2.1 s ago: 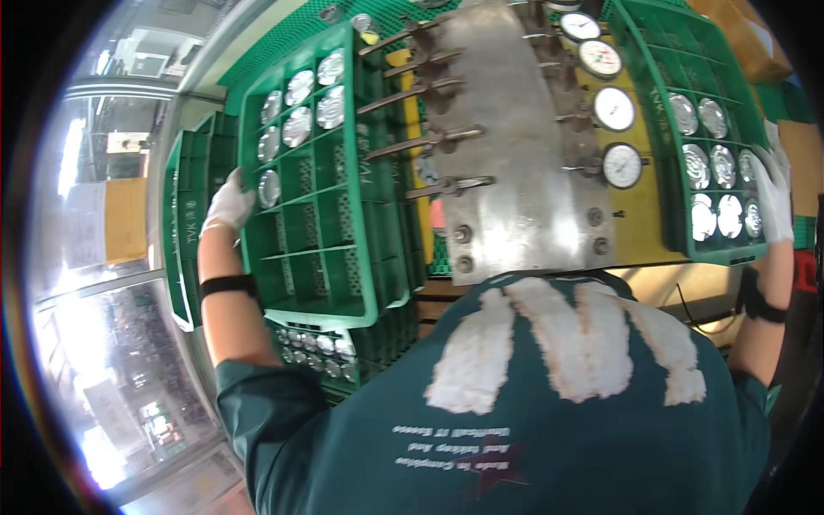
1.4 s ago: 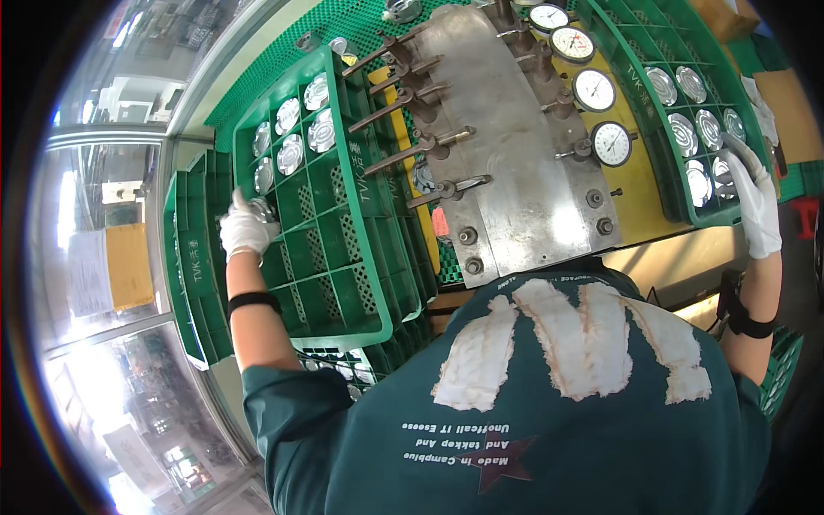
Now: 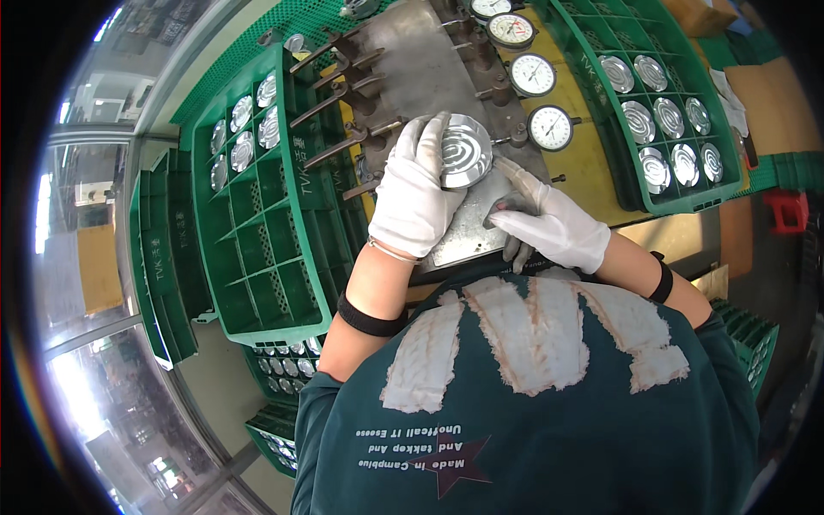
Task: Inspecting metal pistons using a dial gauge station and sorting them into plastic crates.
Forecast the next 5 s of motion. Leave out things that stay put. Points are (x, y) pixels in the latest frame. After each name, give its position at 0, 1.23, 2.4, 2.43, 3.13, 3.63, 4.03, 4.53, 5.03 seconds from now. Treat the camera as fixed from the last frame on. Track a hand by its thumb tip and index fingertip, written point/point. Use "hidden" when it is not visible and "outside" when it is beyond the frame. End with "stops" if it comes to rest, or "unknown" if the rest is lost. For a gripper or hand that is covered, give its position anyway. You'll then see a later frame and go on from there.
green plastic divided crate: (257, 206) (257, 206) (253, 224) (249, 227) (251, 277) stops
shiny metal piston: (458, 152) (658, 68) (679, 71) stops
shiny metal piston: (269, 129) (269, 129) (275, 127) (273, 131) (289, 254) (254, 258) (438, 204) (465, 172) (458, 155)
shiny metal piston: (266, 90) (266, 90) (269, 91) (269, 95) (278, 210) stops
shiny metal piston: (242, 151) (242, 151) (241, 150) (239, 154) (242, 249) stops
shiny metal piston: (241, 113) (241, 113) (243, 113) (242, 117) (248, 201) stops
shiny metal piston: (219, 173) (219, 173) (216, 171) (213, 175) (215, 209) (218, 238) stops
shiny metal piston: (218, 136) (218, 136) (218, 136) (217, 139) (223, 194) stops
left hand: (457, 177)/(443, 113) (410, 235)/(387, 161) (256, 336)/(235, 331) (246, 346)/(230, 341) (271, 286)/(250, 231) (268, 277)/(219, 230) (448, 240)/(395, 157) (464, 193)/(452, 115) (457, 178)/(438, 106)
right hand: (497, 220)/(497, 164) (675, 71)/(649, 46) (694, 67)/(691, 70) (693, 67)/(688, 69) (653, 23)/(635, 24) (680, 86)/(661, 78) (587, 113)/(562, 97) (503, 227)/(499, 172) (496, 224)/(496, 161)

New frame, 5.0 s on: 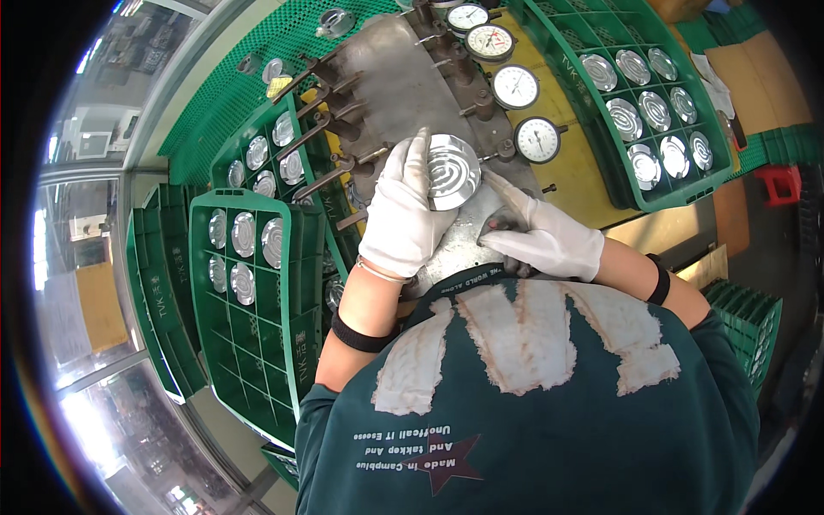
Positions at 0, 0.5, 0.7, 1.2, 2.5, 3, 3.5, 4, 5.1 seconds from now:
shiny metal piston: (448, 171) (447, 171) (454, 180) (608, 5) (572, 35) stops
shiny metal piston: (274, 242) (274, 242) (274, 242) (274, 242) (254, 236) (421, 225) (454, 205) (447, 171) (508, 214)
left hand: (449, 196)/(423, 128) (451, 194)/(423, 127) (463, 207)/(429, 133) (344, 278)/(292, 239) (264, 251)/(246, 217) (440, 275)/(391, 183) (465, 228)/(439, 159) (449, 202)/(428, 131) (501, 240)/(476, 152)
right hand: (491, 241)/(486, 176) (491, 241)/(489, 174) (494, 240)/(485, 175) outside (669, 122)/(656, 109) (598, 154)/(582, 136) (511, 251)/(496, 206) (495, 246)/(486, 177) (519, 214)/(483, 183)

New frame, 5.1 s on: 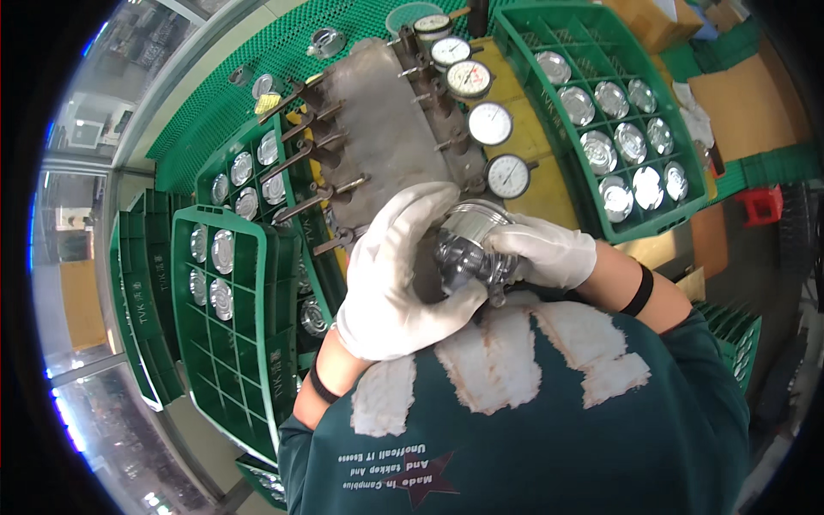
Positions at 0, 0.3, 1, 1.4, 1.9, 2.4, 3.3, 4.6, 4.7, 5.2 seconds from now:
shiny metal piston: (474, 247) (577, 12) (526, 35) stops
shiny metal piston: (221, 299) (221, 299) (221, 299) (226, 298) (208, 296) (381, 276) (423, 207) (554, 103) (587, 26) (566, 26)
left hand: (464, 274)/(441, 193) (348, 310)/(316, 273) (257, 359)/(229, 335) (220, 312)/(201, 277) (218, 319)/(184, 277) (396, 316)/(349, 241) (431, 228)/(405, 164) (401, 270)/(373, 204) (376, 285)/(344, 232) (326, 355)/(283, 326)
right hand: (483, 249)/(451, 218) (578, 1)/outside (553, 21)/(556, 24) (649, 96)/(637, 84) (640, 154)/(629, 136) (529, 189)/(509, 160) (461, 276)/(456, 207) (569, 85)/(528, 72) (596, 12)/(570, 8) (562, 15)/(576, 16)

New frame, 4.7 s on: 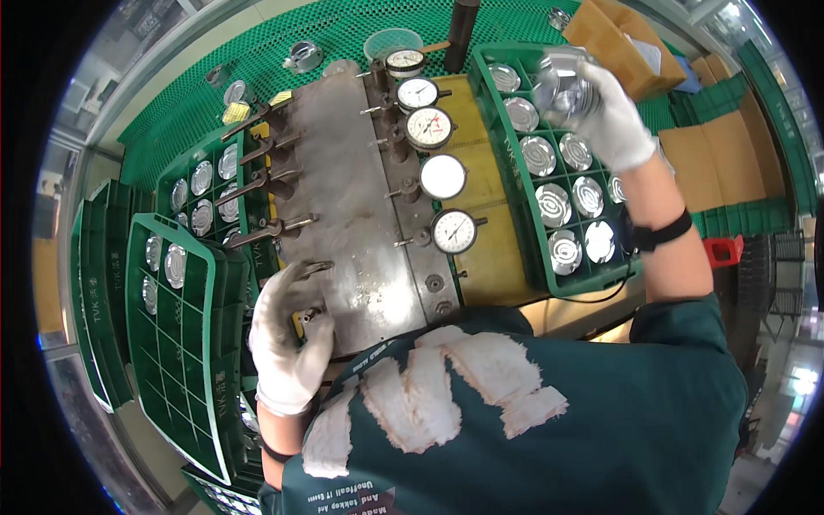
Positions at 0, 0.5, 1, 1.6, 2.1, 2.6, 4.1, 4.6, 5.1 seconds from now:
shiny metal piston: (565, 88) (546, 73) (542, 80) stops
shiny metal piston: (175, 265) (175, 265) (175, 265) (168, 258) (321, 320) (374, 276) (531, 163) (578, 65) (571, 84)
left hand: (321, 323)/(293, 270) (270, 382)/(230, 350) (162, 294)/(145, 259) (170, 287)/(158, 237) (306, 332)/(316, 292) (368, 302)/(363, 243) (336, 309)/(313, 254) (265, 392)/(231, 363) (143, 357)/(123, 333)
right hand: (579, 68)/(554, 60) (544, 59)/(558, 61) (637, 117)/(629, 111) (640, 229)/(631, 217) (523, 231)/(503, 207) (423, 325)/(417, 284) (547, 143)/(511, 127) (566, 69)/(591, 59) (628, 99)/(630, 93)

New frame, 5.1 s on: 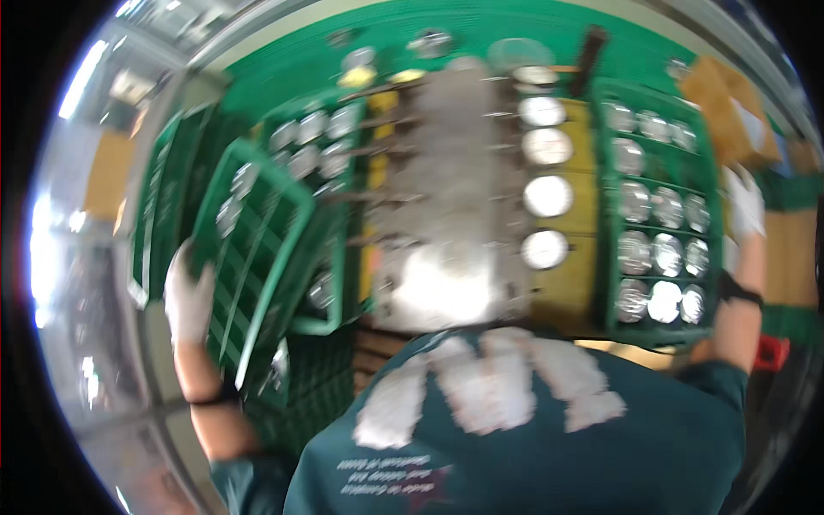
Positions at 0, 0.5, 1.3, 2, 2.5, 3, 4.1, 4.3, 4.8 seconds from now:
shiny metal piston: (228, 216) (237, 209) (279, 254) (459, 263) (468, 240) (468, 238) (672, 162) stops
left hand: (204, 265)/(192, 238) (232, 223)/(233, 193) (287, 285)/(244, 221) (451, 288)/(460, 226) (466, 262)/(472, 201) (464, 261)/(468, 197) (330, 323)/(310, 274) (247, 288)/(235, 245) (232, 193)/(232, 155)
right hand: (731, 171)/(734, 165) (707, 302)/(710, 283) (595, 267)/(590, 238) (486, 324)/(487, 285) (473, 317)/(498, 252) (475, 315)/(498, 251) (663, 147)/(685, 148) (683, 152)/(691, 160) (699, 288)/(697, 275)

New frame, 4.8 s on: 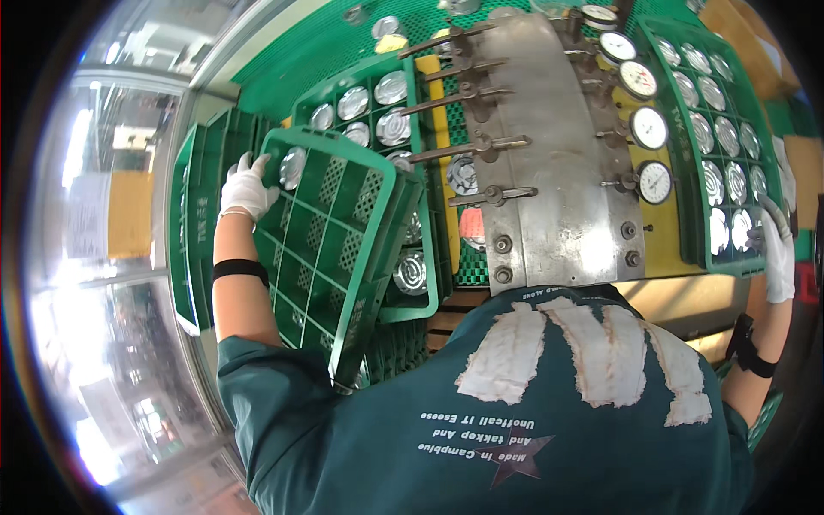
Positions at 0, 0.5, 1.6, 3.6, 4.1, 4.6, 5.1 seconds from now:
green plastic divided crate: (327, 245) (327, 245) (327, 245) (297, 260) (319, 289) (330, 309) (366, 310)
shiny metal piston: (292, 167) (269, 163) (570, 196) (731, 97) stops
left hand: (271, 195)/(263, 155) (274, 181)/(247, 150) (563, 221)/(569, 153) (318, 356)/(302, 360) (367, 345)/(351, 324) (316, 393)/(304, 382) (434, 375)/(426, 365)
right hand: (763, 211)/(758, 199) (746, 241)/(742, 221) (596, 271)/(593, 207) (719, 90)/(736, 86) (690, 187)/(685, 158) (415, 386)/(420, 321) (574, 442)/(551, 434)

